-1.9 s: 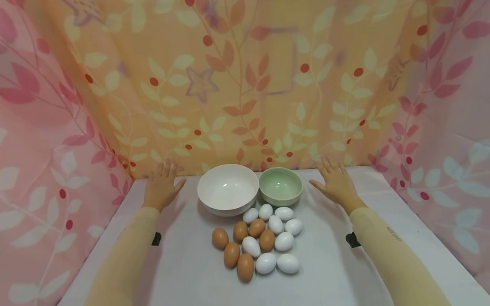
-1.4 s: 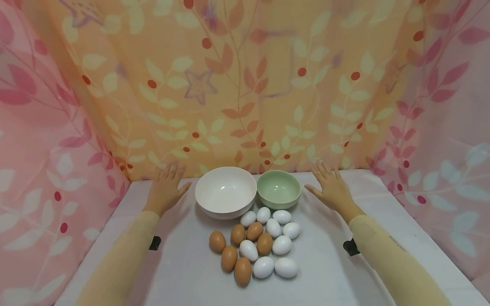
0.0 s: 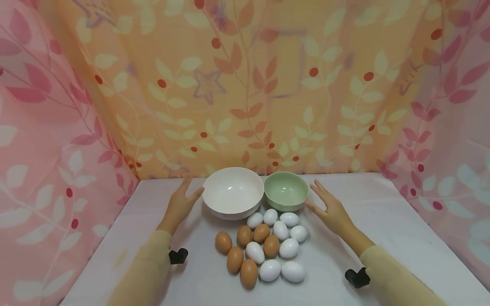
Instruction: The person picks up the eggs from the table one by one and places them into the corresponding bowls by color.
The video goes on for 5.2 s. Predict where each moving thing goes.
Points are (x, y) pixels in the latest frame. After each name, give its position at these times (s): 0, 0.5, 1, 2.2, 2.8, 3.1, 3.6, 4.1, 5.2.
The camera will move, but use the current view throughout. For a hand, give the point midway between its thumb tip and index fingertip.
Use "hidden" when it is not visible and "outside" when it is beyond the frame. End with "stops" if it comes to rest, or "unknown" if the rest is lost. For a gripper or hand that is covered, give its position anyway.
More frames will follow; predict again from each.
left hand: (194, 181) (195, 186) (198, 192) (203, 196) stops
right hand: (308, 195) (312, 199) (314, 206) (303, 224) (302, 229) (301, 228) (298, 231) stops

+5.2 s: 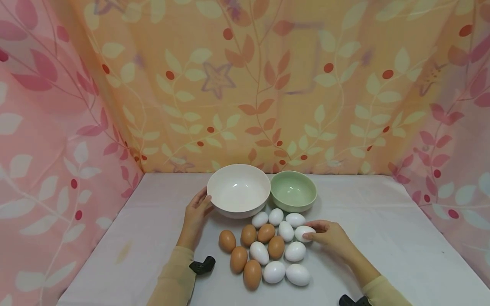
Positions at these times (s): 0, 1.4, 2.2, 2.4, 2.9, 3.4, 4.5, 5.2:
white egg: (305, 234) (297, 198) (289, 187) (286, 186) (285, 186) (284, 190) stops
right hand: (303, 232) (296, 195) (288, 185) (286, 184) (284, 184) (282, 188) stops

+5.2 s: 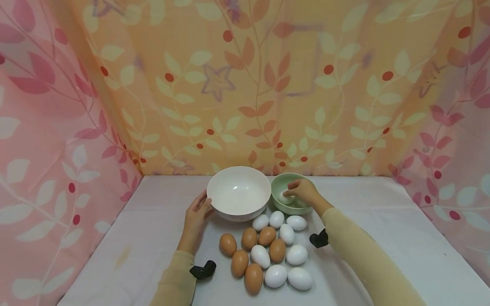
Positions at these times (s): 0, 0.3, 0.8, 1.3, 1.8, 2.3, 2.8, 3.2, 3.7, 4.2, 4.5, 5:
right hand: (285, 190) (288, 188) (293, 199) (297, 213) (302, 225) (303, 235) (302, 242) (299, 245) (298, 248) (296, 250) stops

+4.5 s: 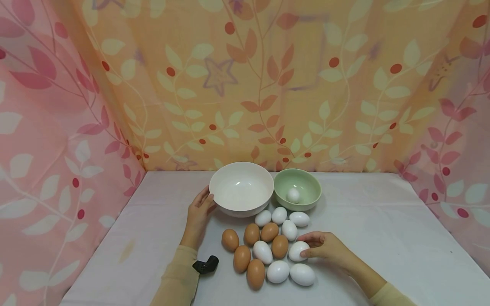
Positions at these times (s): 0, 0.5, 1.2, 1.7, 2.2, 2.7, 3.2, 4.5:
white egg: (299, 251) (299, 251) (300, 240) (297, 229) (292, 213) (290, 199) (289, 190) (286, 183)
right hand: (298, 248) (298, 248) (299, 237) (297, 223) (292, 208) (291, 194) (290, 185) (287, 178)

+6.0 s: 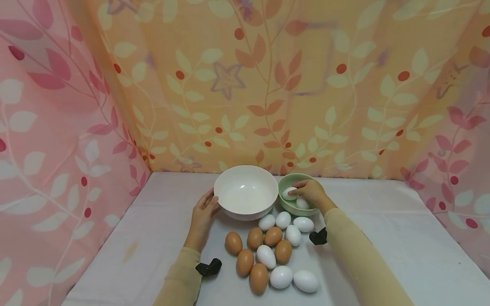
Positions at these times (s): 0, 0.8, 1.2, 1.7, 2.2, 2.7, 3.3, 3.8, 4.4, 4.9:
right hand: (290, 191) (292, 186) (298, 192) (302, 215) (307, 242) (311, 264) (312, 274) (310, 277) (306, 280) (306, 278)

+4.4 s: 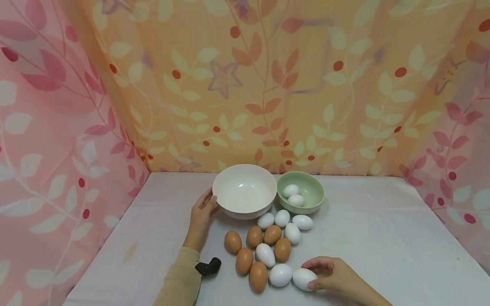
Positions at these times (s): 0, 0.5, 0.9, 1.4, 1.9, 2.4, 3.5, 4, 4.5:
white egg: (305, 279) (305, 279) (308, 263) (306, 241) (304, 221) (300, 204) (293, 192) (290, 189) (290, 189)
right hand: (305, 278) (305, 276) (309, 261) (307, 239) (305, 218) (302, 202) (294, 188) (291, 185) (290, 186)

